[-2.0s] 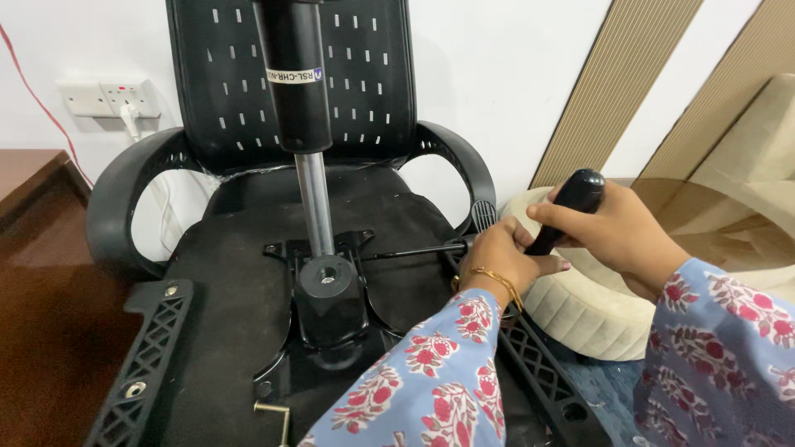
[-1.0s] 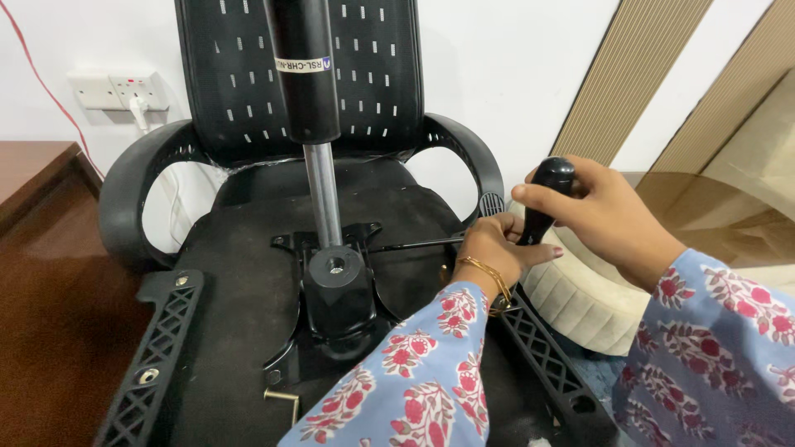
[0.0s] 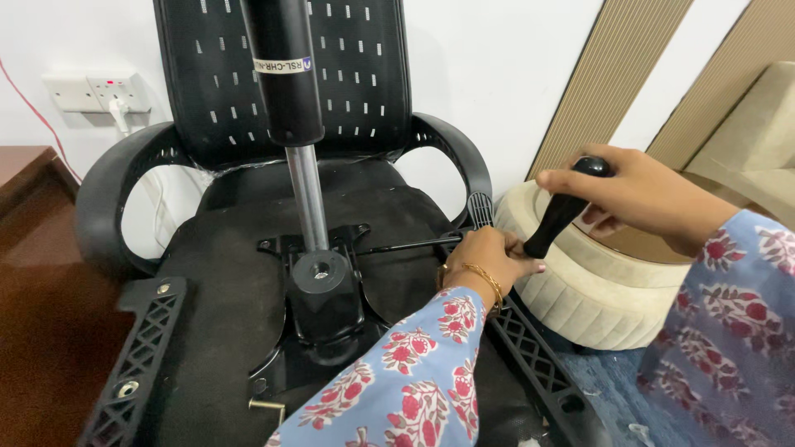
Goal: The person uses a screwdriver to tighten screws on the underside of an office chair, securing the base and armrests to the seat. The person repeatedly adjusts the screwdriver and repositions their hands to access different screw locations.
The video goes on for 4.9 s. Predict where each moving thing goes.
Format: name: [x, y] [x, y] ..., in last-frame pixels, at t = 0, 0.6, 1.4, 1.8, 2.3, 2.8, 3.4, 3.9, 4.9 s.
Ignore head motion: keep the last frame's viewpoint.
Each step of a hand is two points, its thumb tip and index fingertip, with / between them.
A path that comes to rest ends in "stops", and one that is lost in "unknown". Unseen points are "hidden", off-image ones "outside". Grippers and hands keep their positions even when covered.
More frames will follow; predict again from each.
black-handled screwdriver: [543, 236] [553, 242] [550, 231] [558, 233] [551, 236] [550, 236] [549, 237] [545, 239] [549, 231]
left hand: [538, 272]/[518, 261] [519, 290]/[511, 275] [509, 281]/[510, 262] [502, 276]/[509, 270] [511, 288]/[512, 278] [518, 286]/[520, 271] [513, 288]/[508, 270] [510, 292]/[502, 277] [517, 284]/[504, 271]
right hand: [557, 189]/[577, 205] [573, 201]/[582, 197] [590, 184]/[599, 161] [587, 186]/[594, 165] [577, 191]/[580, 169] [572, 200]/[586, 164] [571, 193]/[579, 182] [568, 189]/[570, 175] [578, 185]/[592, 168]

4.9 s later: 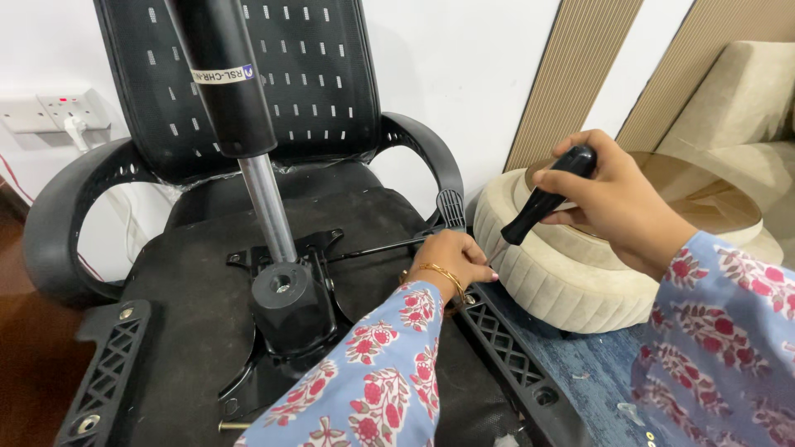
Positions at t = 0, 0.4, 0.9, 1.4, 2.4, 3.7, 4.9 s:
black-handled screwdriver: [520, 225] [531, 226] [525, 235] [557, 238] [546, 230] [514, 222] [510, 222]
left hand: [494, 279]/[481, 267] [464, 300]/[465, 295] [468, 302]/[454, 294] [470, 304]/[456, 295] [467, 301]/[455, 294] [513, 247]/[504, 218] [522, 245]/[511, 220]
right hand: [543, 177]/[558, 159] [542, 183]/[555, 160] [535, 190]/[550, 168] [588, 191]/[597, 192] [570, 182]/[586, 173] [533, 188]/[518, 171] [519, 181]/[533, 167]

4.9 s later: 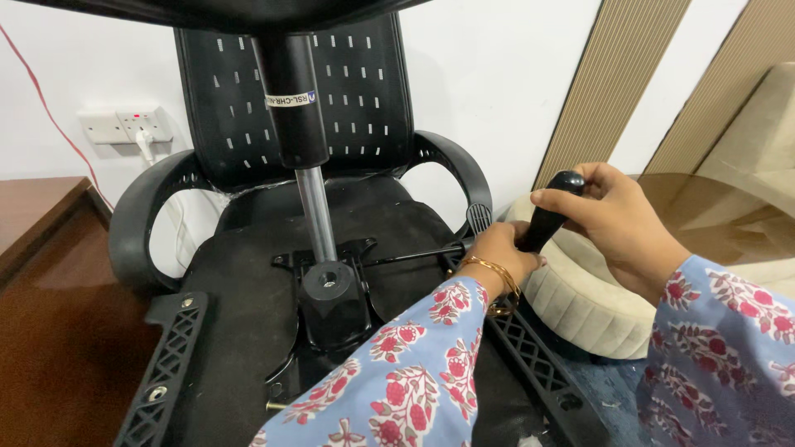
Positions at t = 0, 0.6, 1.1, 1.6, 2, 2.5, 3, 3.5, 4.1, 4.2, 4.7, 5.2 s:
black-handled screwdriver: [535, 236] [537, 239] [536, 241] [537, 243] [535, 246] [539, 247] [541, 251] [541, 247] [530, 247] [528, 244] [534, 244] [551, 238]
left hand: [547, 259]/[537, 235] [540, 271]/[530, 242] [541, 274]/[521, 241] [540, 278]/[521, 248] [536, 277]/[521, 265] [529, 280]/[520, 271] [527, 289]/[516, 280] [533, 286]/[525, 265] [540, 284]/[513, 271] [526, 295]/[521, 278] [520, 296]/[503, 283] [487, 312]/[485, 306]
right hand: [545, 198]/[558, 185] [559, 204]/[546, 172] [551, 211]/[556, 179] [547, 216]/[558, 185] [546, 217]/[548, 206] [549, 216]/[556, 201] [549, 221]/[551, 200] [549, 230]/[550, 202] [541, 211]/[552, 194] [551, 206]/[558, 180] [547, 204]/[559, 178] [568, 206]/[591, 181]

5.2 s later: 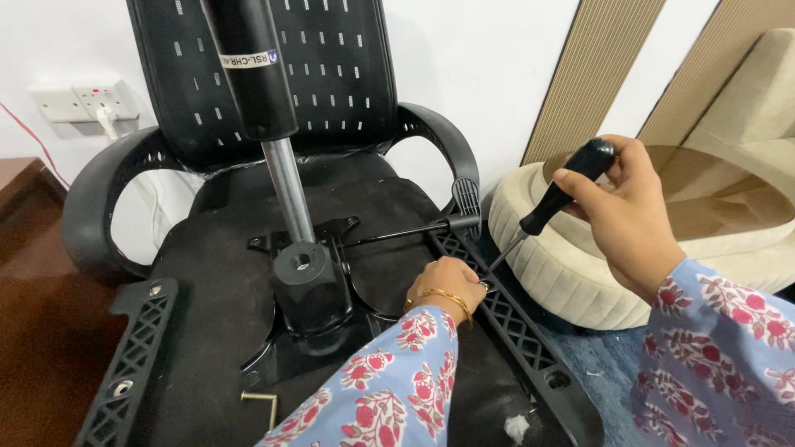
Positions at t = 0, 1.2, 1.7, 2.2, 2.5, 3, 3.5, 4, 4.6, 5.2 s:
black-handled screwdriver: [544, 211] [568, 257] [557, 220] [562, 226] [563, 232] [567, 259] [588, 274] [582, 265] [556, 271] [483, 315]
long metal screw: hidden hidden hidden hidden hidden hidden hidden hidden [439, 311] [399, 349]
left hand: [477, 290]/[475, 284] [490, 301]/[482, 289] [482, 298]/[479, 288] [476, 295]/[476, 289] [477, 298]/[479, 290] [482, 288]/[475, 281] [494, 294]/[480, 284] [487, 262]/[473, 267] [439, 294]/[439, 291] [382, 322]/[393, 318]
right hand: [563, 176]/[587, 148] [613, 224]/[608, 234] [585, 176]/[604, 163] [592, 182]/[609, 181] [593, 190]/[597, 199] [608, 229]/[598, 237] [646, 254]/[636, 269] [638, 249]/[626, 261] [583, 230]/[579, 244] [493, 252]/[484, 256]

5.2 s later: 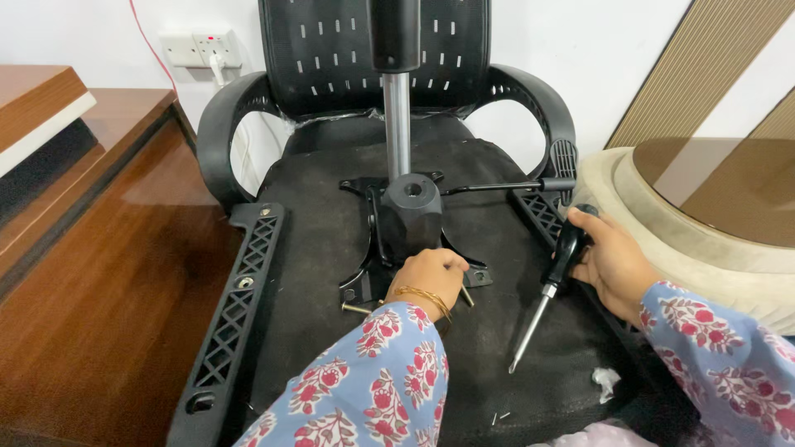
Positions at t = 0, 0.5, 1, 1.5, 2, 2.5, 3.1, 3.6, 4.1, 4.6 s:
black-handled screwdriver: [555, 276] [629, 282] [670, 229] [671, 206] [654, 201] [654, 236] [663, 240] [645, 195] [608, 183] [614, 175]
long metal screw: [467, 296] [459, 294] [450, 293] stops
left hand: [455, 268]/[465, 266] [550, 264]/[542, 249] [584, 287]/[555, 246] [581, 288]/[540, 241] [582, 289]/[541, 245] [581, 289]/[541, 246] [583, 289]/[552, 244] [581, 286]/[548, 243] [546, 232]/[531, 208] [512, 192]/[508, 187]
right hand: [576, 214]/[564, 219] [643, 209]/[630, 220] [735, 161]/[753, 166] [739, 146]/[776, 148] [703, 141]/[739, 139] [704, 196]/[736, 216] [728, 205]/[758, 224] [663, 157]/[694, 149] [604, 149]/[626, 136] [614, 137]/[637, 119]

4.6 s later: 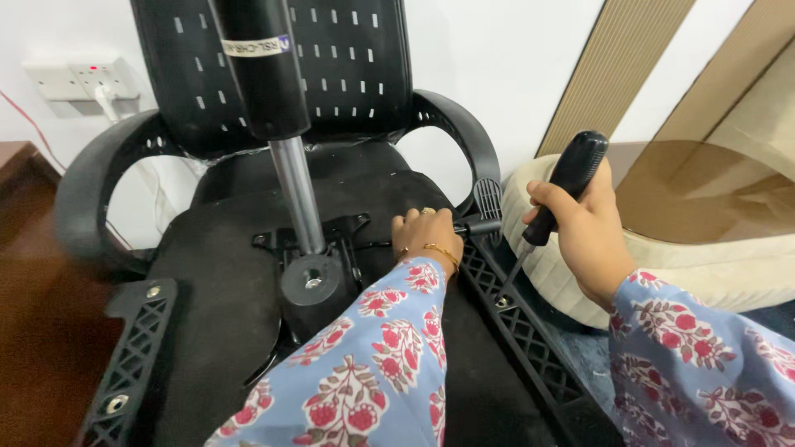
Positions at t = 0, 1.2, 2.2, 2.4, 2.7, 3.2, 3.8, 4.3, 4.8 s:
black-handled screwdriver: [543, 226] [610, 236] [615, 230] [625, 215] [621, 227] [509, 301] outside outside outside
chair tilt mechanism with gas cylinder and lever: [313, 252] [305, 257] [295, 267] [311, 247] stops
long metal screw: [390, 358] [390, 358] [390, 358] [390, 358] [390, 358] [390, 358] [390, 358] [410, 326] [360, 349]
left hand: [449, 235]/[445, 229] [464, 261]/[445, 263] [468, 283]/[440, 289] [417, 235]/[420, 227] [380, 287]/[390, 276] [338, 392]/[326, 364] [316, 417]/[309, 405] [318, 409]/[318, 400] [312, 338]/[318, 337]
right hand: [538, 188]/[558, 168] [614, 185]/[647, 173] [631, 165]/[639, 170] [643, 157]/[662, 157] [638, 166]/[673, 153] [483, 239]/[509, 217] [460, 386]/[404, 385] [418, 339]/[405, 313] [365, 338]/[366, 338]

